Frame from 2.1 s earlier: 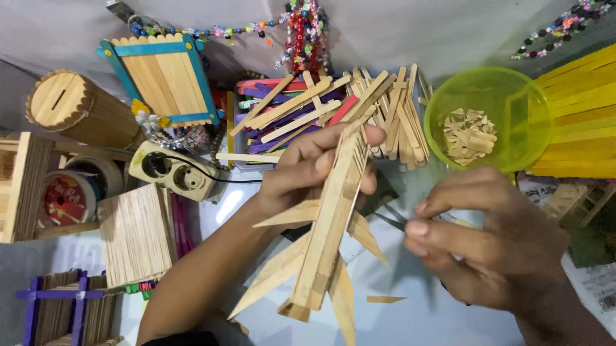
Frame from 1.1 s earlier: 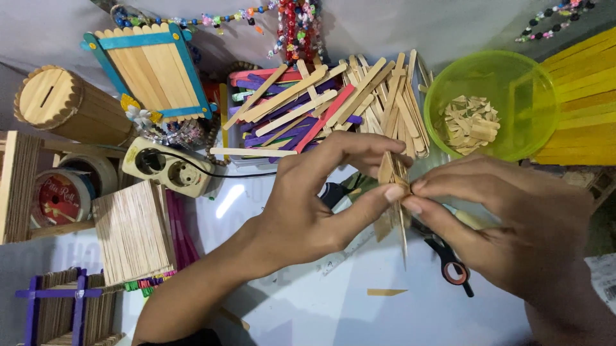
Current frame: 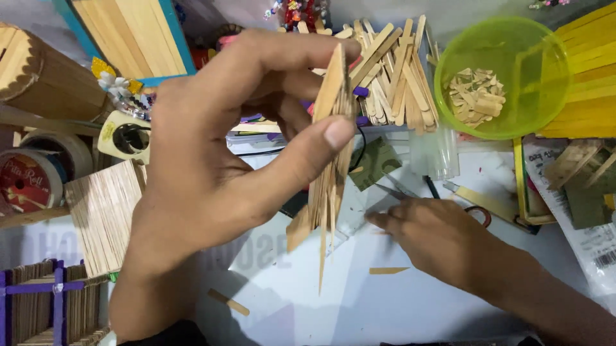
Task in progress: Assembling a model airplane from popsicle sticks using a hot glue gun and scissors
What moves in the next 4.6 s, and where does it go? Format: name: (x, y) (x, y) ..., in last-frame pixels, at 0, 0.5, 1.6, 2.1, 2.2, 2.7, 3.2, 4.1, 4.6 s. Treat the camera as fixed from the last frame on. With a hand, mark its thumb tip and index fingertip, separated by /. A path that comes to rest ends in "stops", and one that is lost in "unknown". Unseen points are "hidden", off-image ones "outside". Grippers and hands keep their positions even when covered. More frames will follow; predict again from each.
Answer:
popsicle stick model airplane: (327, 168) (294, 205) (297, 207) (220, 155) (243, 138) (336, 180) (341, 185) (350, 190) (348, 187)
black hot glue gun: (295, 205) hidden hidden (359, 228) (459, 207) (520, 213) (491, 224) (543, 202) (555, 196)
small tapered popsicle stick piece: (426, 196) (392, 231) stops
left hand: (342, 120)/(336, 51) (332, 167)/(359, 113) (291, 233)/(355, 175) (221, 125)/(259, 31) (242, 102)/(269, 12) (366, 146)/(386, 86) (369, 157)/(395, 97) (376, 169)/(403, 113) (375, 166)/(400, 111)
right hand: (411, 228)/(370, 216) (405, 207)/(385, 187) (326, 214)/(301, 207) (390, 228)/(367, 178) (464, 214)/(420, 164) (467, 225)/(437, 162) (464, 239)/(422, 179) (498, 227)/(470, 164) (493, 221)/(477, 160)

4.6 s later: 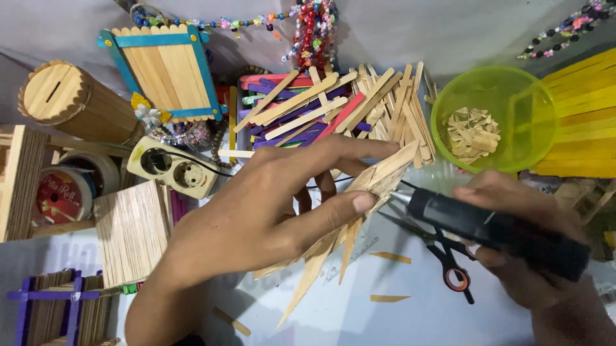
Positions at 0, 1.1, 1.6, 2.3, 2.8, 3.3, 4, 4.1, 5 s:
black hot glue gun: (493, 229) (463, 229) (467, 229) (486, 218) (512, 214) (512, 218) (481, 241) (471, 243) (463, 256)
left hand: (367, 197)/(391, 151) (364, 192)/(384, 140) (361, 189)/(384, 133) (363, 193)/(390, 137) (366, 200)/(397, 151) (366, 204)/(398, 151) (360, 196)/(388, 140) (359, 196)/(388, 137) (360, 195)/(383, 139)
right hand: (483, 251)/(468, 194) (462, 249)/(440, 199) (460, 246)/(440, 194) (473, 244)/(460, 186) (491, 229)/(489, 182) (492, 233)/(478, 187) (471, 255)/(453, 202) (464, 257)/(445, 206) (443, 268)/(431, 215)

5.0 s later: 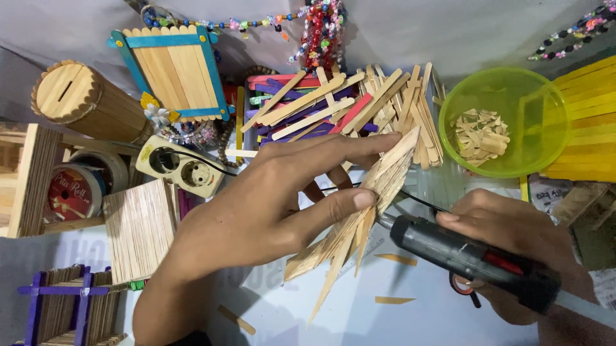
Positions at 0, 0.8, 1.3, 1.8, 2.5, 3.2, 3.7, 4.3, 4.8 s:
popsicle stick model airplane: (356, 211) (265, 132) hidden hidden (407, 205) (389, 192) (390, 191) (393, 192) (389, 196)
black hot glue gun: (472, 259) (580, 198) (337, 219) (328, 240) stops
small tapered popsicle stick piece: (397, 259) (397, 259) (397, 259) (397, 259) (474, 230) (420, 187) (423, 179) (420, 181) (423, 172)
left hand: (368, 197)/(392, 141) (207, 121)/(213, 81) unknown
right hand: (450, 271)/(438, 217) (537, 214)/(514, 185) (356, 222)/(312, 205) (401, 255)/(397, 244) (478, 244)/(480, 194) (420, 189)/(447, 155) (428, 172)/(450, 152) (416, 184)/(449, 154) (415, 178)/(445, 152)

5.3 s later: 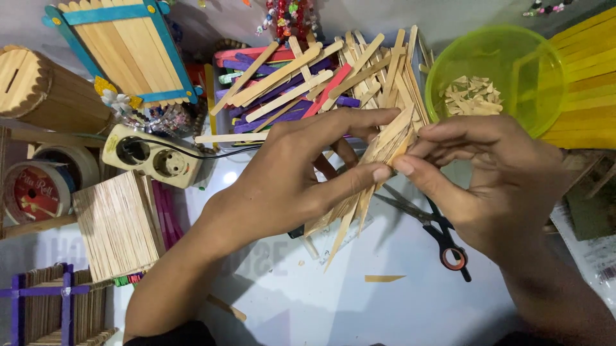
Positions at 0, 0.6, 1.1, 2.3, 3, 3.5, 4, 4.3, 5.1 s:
popsicle stick model airplane: (366, 178) (367, 180) (370, 176) (365, 185) (362, 192) (366, 192) (374, 210) (374, 215) (381, 200)
small tapered popsicle stick piece: (400, 151) (397, 151) (384, 150) (379, 153) (382, 158) (384, 161) (383, 174) stops
left hand: (383, 174)/(393, 115) (385, 176)/(393, 119) (378, 172)/(389, 103) (373, 169)/(369, 109) (379, 177)/(375, 117) (382, 183)/(389, 122) (375, 199)/(411, 159) (376, 208)/(410, 153) (375, 193)/(402, 130)
right hand: (396, 158)/(428, 130) (398, 155)/(427, 139) (387, 173)/(409, 162) (388, 186)/(394, 159) (387, 193)/(395, 156) (389, 183)/(397, 159) (387, 196)/(409, 165) (386, 192)/(410, 172) (386, 205)/(409, 162)

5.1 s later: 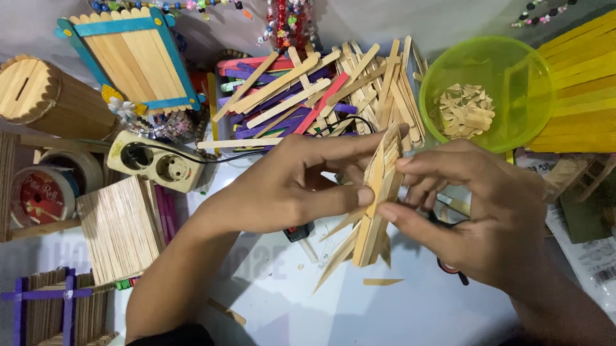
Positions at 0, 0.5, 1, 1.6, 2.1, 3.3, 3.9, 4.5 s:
popsicle stick model airplane: (377, 202) (375, 183) (373, 184) (371, 189) (374, 169) (382, 204) (392, 199) (387, 212)
small tapered popsicle stick piece: (376, 178) (378, 168) (381, 166) (391, 181) (403, 169) hidden hidden hidden
left hand: (371, 195)/(397, 134) (373, 188)/(390, 118) (378, 187)/(393, 117) (381, 198)/(395, 143) (285, 114)/(310, 126) (380, 209)/(365, 177) (393, 213)/(390, 184) (390, 218)/(400, 187)
right hand: (383, 207)/(404, 165) (386, 201)/(402, 158) (381, 199)/(395, 162) (398, 191)/(420, 144) (426, 172)/(438, 149) (418, 171)/(404, 161) (420, 204)/(421, 155) (418, 234)/(419, 151)

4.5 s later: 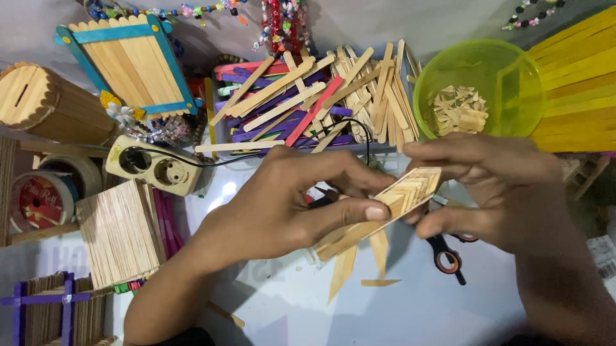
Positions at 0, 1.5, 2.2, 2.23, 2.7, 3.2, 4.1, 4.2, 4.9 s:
popsicle stick model airplane: (380, 211) (350, 165) (369, 157) (368, 153) (359, 166) (364, 150) (373, 181) (378, 194) (387, 218)
small tapered popsicle stick piece: hidden (408, 179) (435, 187) (435, 187) (414, 191) (414, 179) (418, 189) (411, 199) hidden
left hand: (384, 217)/(393, 188) (140, 143)/(173, 138) (391, 229)/(404, 175) (393, 217)/(398, 178) (383, 191)/(385, 170) (383, 179)/(388, 185) (325, 251)/(321, 222) (318, 244)/(328, 213) (391, 234)/(386, 202)
right hand: (412, 234)/(412, 152) (423, 175)/(440, 177) (434, 187)/(470, 182) (433, 187)/(468, 183) (414, 200)/(443, 188) (420, 189)/(436, 171) (425, 193)/(449, 165) (425, 203)/(444, 165) (412, 198)/(403, 182)

